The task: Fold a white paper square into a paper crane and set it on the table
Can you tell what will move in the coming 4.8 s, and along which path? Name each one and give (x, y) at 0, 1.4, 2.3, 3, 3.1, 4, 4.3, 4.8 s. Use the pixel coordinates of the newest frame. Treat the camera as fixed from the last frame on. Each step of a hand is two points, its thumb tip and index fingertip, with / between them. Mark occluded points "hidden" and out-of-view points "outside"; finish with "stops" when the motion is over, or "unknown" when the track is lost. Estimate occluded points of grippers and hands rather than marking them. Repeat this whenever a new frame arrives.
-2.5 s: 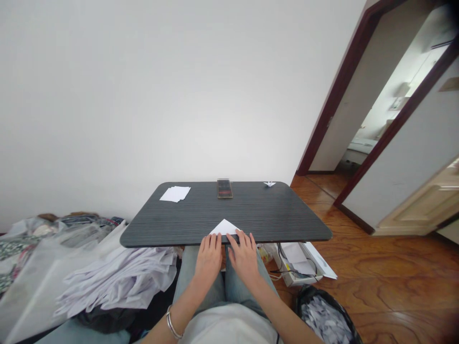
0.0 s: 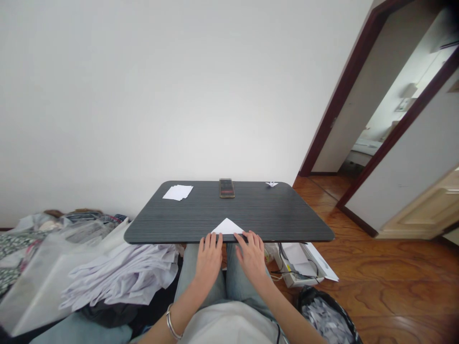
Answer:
right hand: (240, 246)/(235, 235) (240, 246)/(233, 234) (236, 244)/(230, 234) (236, 244)/(230, 235) (236, 244)/(231, 235) (244, 244)/(241, 234) (241, 243)/(239, 235) (230, 246)/(230, 235)

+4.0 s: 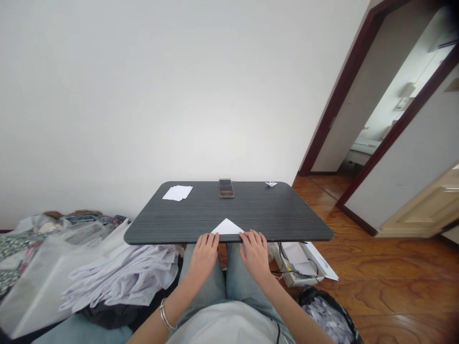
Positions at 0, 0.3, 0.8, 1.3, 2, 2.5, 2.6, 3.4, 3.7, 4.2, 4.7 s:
left hand: (214, 247)/(219, 235) (214, 247)/(221, 234) (221, 246)/(226, 234) (217, 248)/(224, 233) (216, 246)/(218, 232) (221, 250)/(226, 236) (221, 249)/(226, 236) (220, 245)/(223, 235) (214, 245)/(218, 234) (205, 246)/(207, 235) (227, 246)/(233, 233)
right hand: (243, 244)/(239, 234) (240, 243)/(237, 234) (229, 245)/(229, 235) (239, 244)/(239, 234) (236, 242)/(237, 232) (230, 245)/(226, 234) (228, 245)/(225, 235) (237, 241)/(235, 234) (242, 240)/(241, 234) stops

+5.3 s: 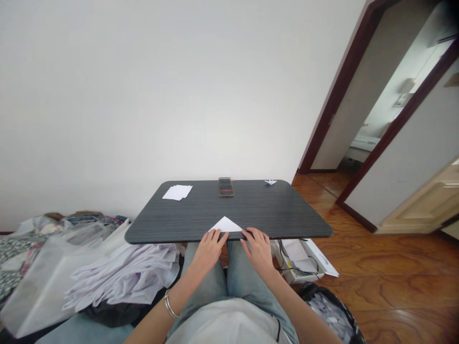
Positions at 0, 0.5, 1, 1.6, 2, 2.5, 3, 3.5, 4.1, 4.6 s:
left hand: (219, 245)/(229, 234) (204, 246)/(212, 234) (205, 247)/(210, 233) (232, 246)/(237, 232) (220, 247)/(229, 231) (212, 249)/(218, 234) stops
right hand: (244, 239)/(242, 232) (244, 240)/(242, 232) (244, 240)/(243, 232) (244, 240)/(241, 232) (244, 240)/(242, 232) (239, 242)/(238, 232) (221, 242)/(219, 234) (229, 240)/(227, 234) (235, 240)/(234, 233) (238, 240)/(237, 233)

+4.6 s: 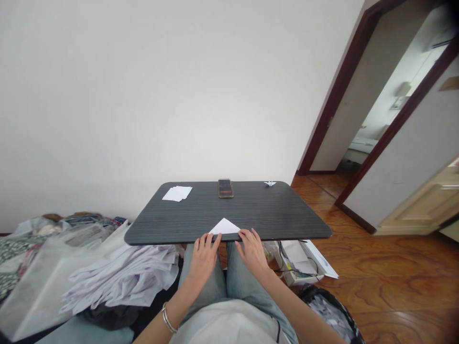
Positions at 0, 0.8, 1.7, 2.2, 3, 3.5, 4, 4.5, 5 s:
white paper square with diagonal fold: (224, 227) (226, 227) (225, 227) (225, 227) (228, 225) (227, 223) (233, 227) stops
left hand: (213, 250)/(221, 234) (222, 247)/(228, 234) (207, 250)/(211, 236) (208, 250)/(210, 236) (230, 235)/(230, 234) (227, 233)/(232, 228) (232, 241)/(236, 237) (212, 232)/(218, 230) (204, 225)/(206, 223)
right hand: (238, 241)/(237, 234) (235, 243)/(233, 234) (239, 242)/(237, 232) (240, 241)/(238, 232) (248, 241)/(243, 234) (252, 237)/(248, 232) (242, 238)/(239, 246) (241, 241)/(241, 251) (244, 240)/(243, 249)

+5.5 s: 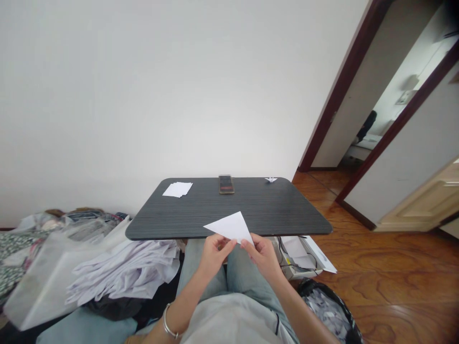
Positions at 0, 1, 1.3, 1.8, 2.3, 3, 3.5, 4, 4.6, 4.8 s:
white paper square with diagonal fold: (232, 226) (232, 227) (235, 232) (215, 222) (219, 223) (221, 224) (225, 223) (223, 222) (229, 227) (229, 229)
left hand: (237, 240)/(238, 244) (218, 230)/(221, 235) (234, 240)/(233, 239) (218, 231)/(215, 235) (221, 232)/(219, 236) (221, 232)/(219, 235) (203, 224)/(201, 229) (210, 226)/(210, 226) (215, 226)/(213, 231) (216, 226)/(214, 232)

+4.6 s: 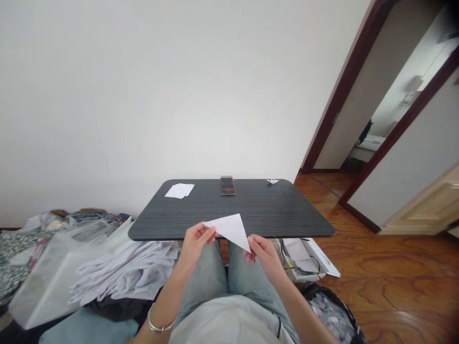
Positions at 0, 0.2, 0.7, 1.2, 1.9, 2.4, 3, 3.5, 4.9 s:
white paper square with diagonal fold: (232, 228) (232, 230) (235, 237) (233, 239) (237, 233) (236, 234) (235, 235) (235, 238) (233, 244)
left hand: (218, 227)/(216, 232) (219, 228)/(217, 233) (227, 231)/(227, 225) (235, 240)/(225, 216) (228, 233)/(236, 237) (219, 230)/(226, 233) (218, 231)/(224, 237) (221, 234)/(227, 240) (220, 248)/(224, 241)
right hand: (248, 238)/(247, 251) (247, 239)/(247, 251) (243, 246)/(249, 253) (242, 245)/(246, 254) (244, 240)/(241, 243) (249, 234)/(248, 242) (250, 234)/(251, 245) (249, 235)/(249, 223) (244, 257)/(241, 242)

